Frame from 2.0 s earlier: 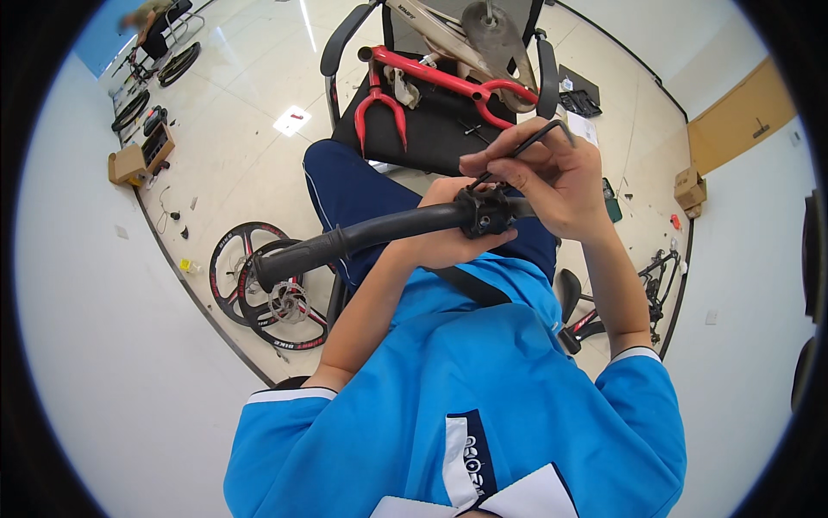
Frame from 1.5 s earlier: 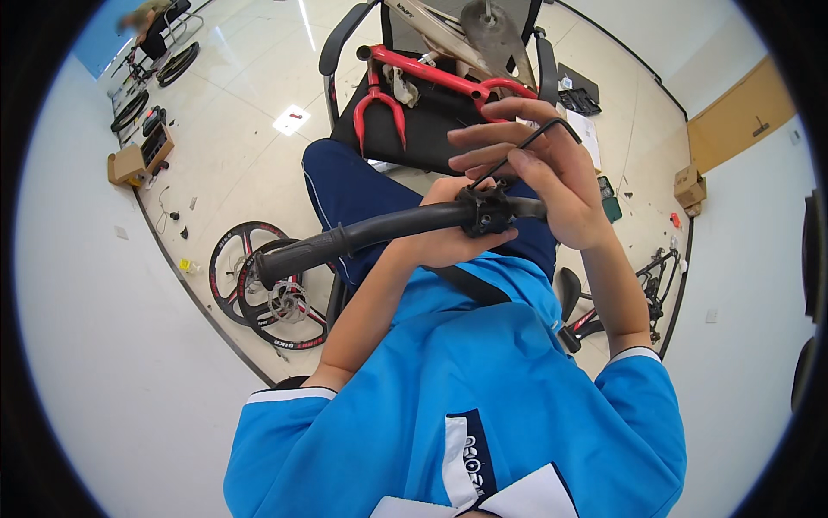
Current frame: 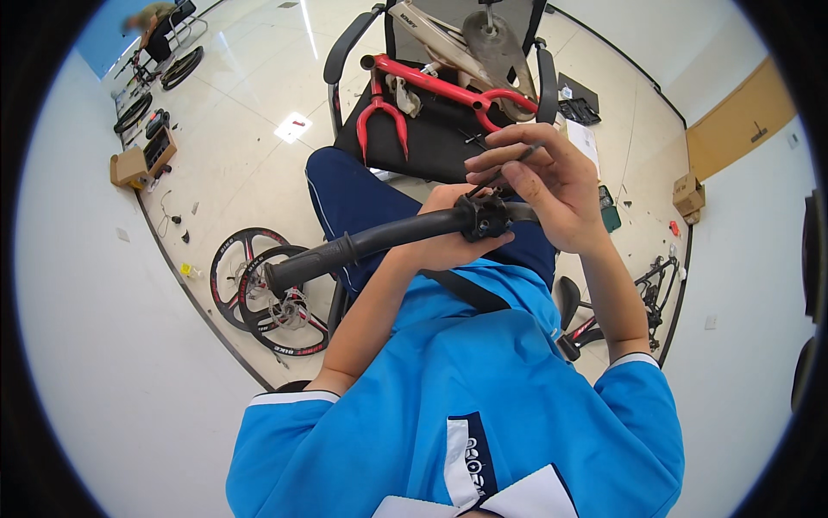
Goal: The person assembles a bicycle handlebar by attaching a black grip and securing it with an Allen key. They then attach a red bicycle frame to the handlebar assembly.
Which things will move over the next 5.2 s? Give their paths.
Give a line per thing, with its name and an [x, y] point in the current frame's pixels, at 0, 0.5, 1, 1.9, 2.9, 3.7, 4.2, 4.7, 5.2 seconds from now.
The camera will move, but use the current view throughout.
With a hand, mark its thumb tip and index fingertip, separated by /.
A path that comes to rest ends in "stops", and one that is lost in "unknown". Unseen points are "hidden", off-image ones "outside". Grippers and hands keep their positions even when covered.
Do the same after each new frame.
black bicycle handlebar with stem: [480, 218] [483, 219] [486, 221] [490, 239] [480, 215] [475, 212] [474, 215] [487, 221] [490, 223]
black Allen key: [508, 167] [527, 176] [527, 173] [534, 176] [501, 144] [512, 138] [517, 142] [533, 152] [533, 158]
left hand: [507, 241]/[493, 220] [510, 245]/[494, 225] [504, 237]/[494, 218] [513, 256]/[500, 238] [504, 229]/[500, 196] [504, 232]/[487, 208] [504, 238]/[487, 214] [518, 245]/[499, 223] [517, 245]/[497, 223]
right hand: [509, 165]/[494, 141] [537, 176]/[508, 140] [547, 136]/[514, 170] [558, 150]/[520, 156] [494, 153]/[490, 107] [548, 95]/[542, 68] [532, 119]/[526, 76] [528, 148]/[530, 124] [518, 164]/[523, 141]

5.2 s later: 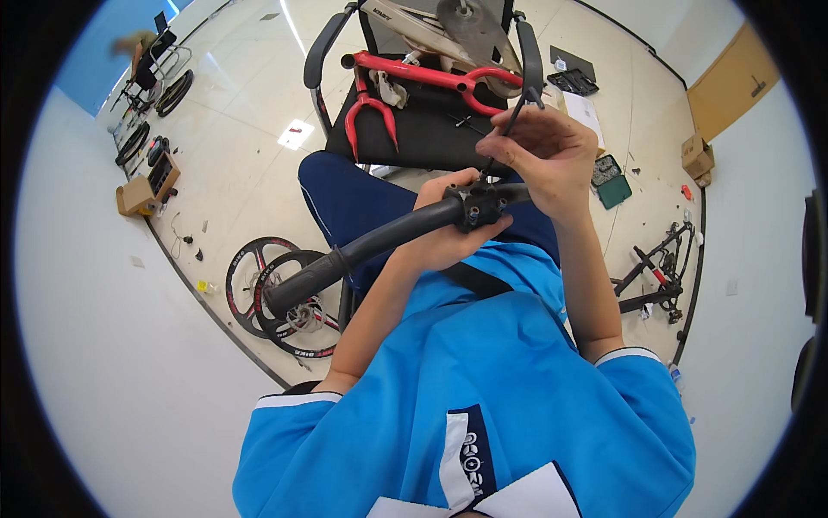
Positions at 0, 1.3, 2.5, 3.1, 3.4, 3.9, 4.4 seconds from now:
right hand: [490, 141]/[494, 116] [488, 145]/[482, 122] [496, 139]/[492, 116] [492, 146]/[479, 110] [488, 146]/[485, 137] [486, 140]/[479, 117] [494, 145]/[503, 141]

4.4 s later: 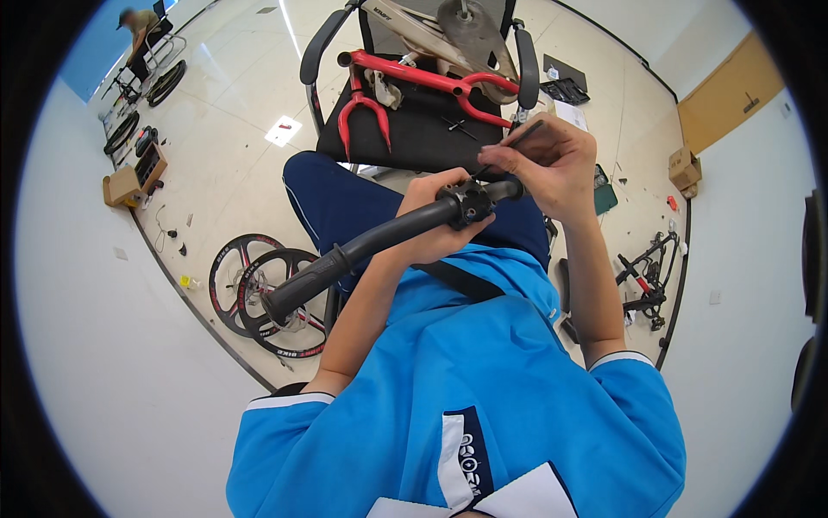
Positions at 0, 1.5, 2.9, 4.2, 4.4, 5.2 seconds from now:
black bicycle handlebar with stem: [466, 203] [456, 198] [422, 213] [455, 203] [440, 192] [462, 206]
black Allen key: [510, 145] [528, 121] [457, 171] [470, 141] [471, 145] [478, 146]
left hand: [489, 223]/[473, 203] [480, 217]/[461, 197] [447, 263]/[456, 223] [480, 217]/[460, 191] [467, 201]/[444, 184] [477, 221]/[465, 191]
right hand: [495, 149]/[504, 146] [529, 132]/[501, 136] [480, 169]/[472, 172] [441, 103]/[448, 108] [489, 129]/[505, 139] [484, 144]/[475, 143]

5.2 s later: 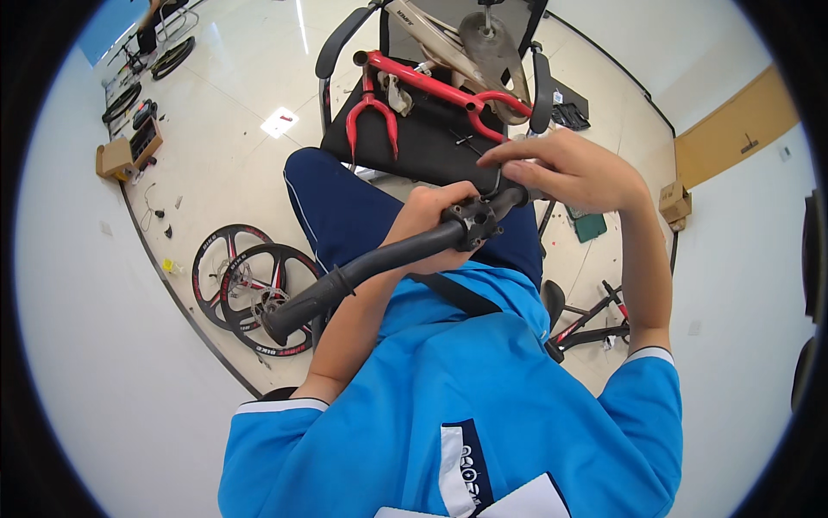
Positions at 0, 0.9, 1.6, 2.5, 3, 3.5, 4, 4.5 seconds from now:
black bicycle handlebar with stem: [472, 224] [441, 191] [466, 218] [434, 188] [472, 226] [456, 229] [439, 210] [446, 204]
black Allen key: [499, 168] [481, 168] [468, 140] [468, 187] [433, 183] [463, 180] [376, 95] [410, 101]
left hand: [485, 241]/[477, 209] [474, 206]/[448, 193] [482, 236]/[472, 207] [464, 205]/[448, 191] [481, 251]/[486, 201] [471, 256]/[467, 194] [465, 234]/[451, 188] [466, 219]/[462, 189]
right hand: [508, 167]/[495, 164] [516, 206]/[519, 205] [501, 179]/[472, 159] [501, 271]/[479, 241] [398, 183]/[383, 172] [398, 152]/[391, 129] [408, 112]/[433, 124] [417, 141]/[440, 161]

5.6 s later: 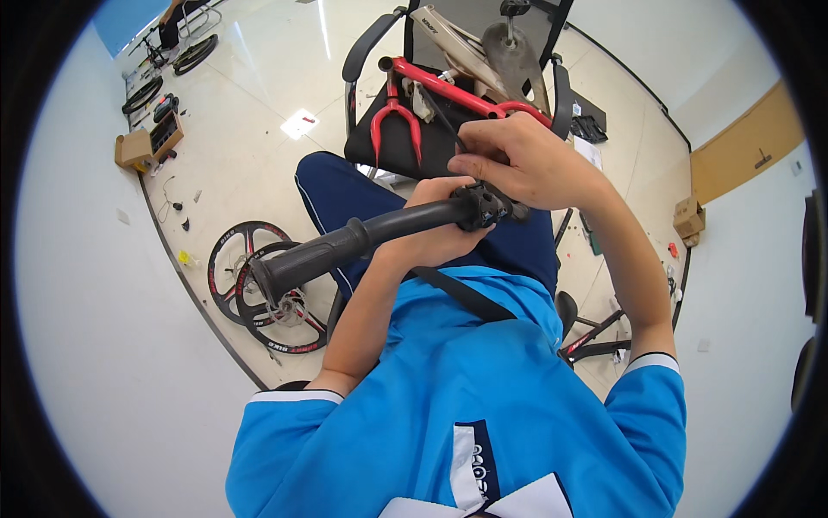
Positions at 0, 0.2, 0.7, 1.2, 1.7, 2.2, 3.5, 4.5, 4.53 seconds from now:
black bicycle handlebar with stem: [479, 206] [482, 215] [485, 214] [485, 234] [485, 237] [485, 236] stops
black Allen key: [445, 123] [443, 142] [443, 142] [441, 224] [473, 242] [455, 268] [467, 169] [464, 249] [464, 250]
left hand: [494, 228]/[481, 209] [488, 235]/[478, 219] [497, 235]/[486, 221] [500, 252]/[496, 226] [496, 263]/[494, 230] [498, 262]/[496, 234] [501, 268]/[493, 236] [504, 259]/[494, 233] [505, 259]/[494, 233]
right hand: [459, 166]/[481, 164] [462, 171]/[476, 167] [466, 181]/[479, 177] [481, 230]/[469, 219] [502, 217]/[482, 212] [498, 238]/[488, 222] [491, 196]/[488, 182] [493, 242]/[492, 215] [489, 247]/[493, 218]

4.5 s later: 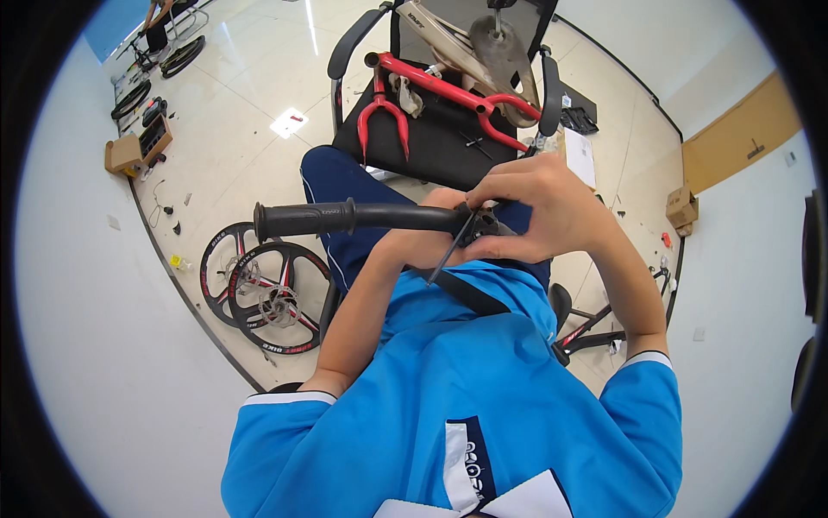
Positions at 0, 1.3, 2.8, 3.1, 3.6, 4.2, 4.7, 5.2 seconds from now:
black bicycle handlebar with stem: [476, 224] [459, 222] [455, 215] [431, 189] [444, 199] [461, 202] stops
black Allen key: [452, 245] [447, 156] [478, 272] [424, 194] [415, 221] [432, 205] [479, 202] [478, 231]
left hand: [495, 253]/[483, 227] [477, 248]/[478, 206] [502, 230]/[497, 215] [486, 219]/[484, 194] [480, 213]/[475, 192] [480, 231]/[471, 211] [483, 222]/[471, 200] [484, 230]/[478, 208]
right hand: [478, 241]/[481, 211] [442, 126]/[417, 107] [484, 300]/[484, 241] [418, 229]/[428, 196] [460, 196]/[434, 179] [482, 165]/[464, 159] [488, 192]/[469, 185] [492, 193]/[469, 189]

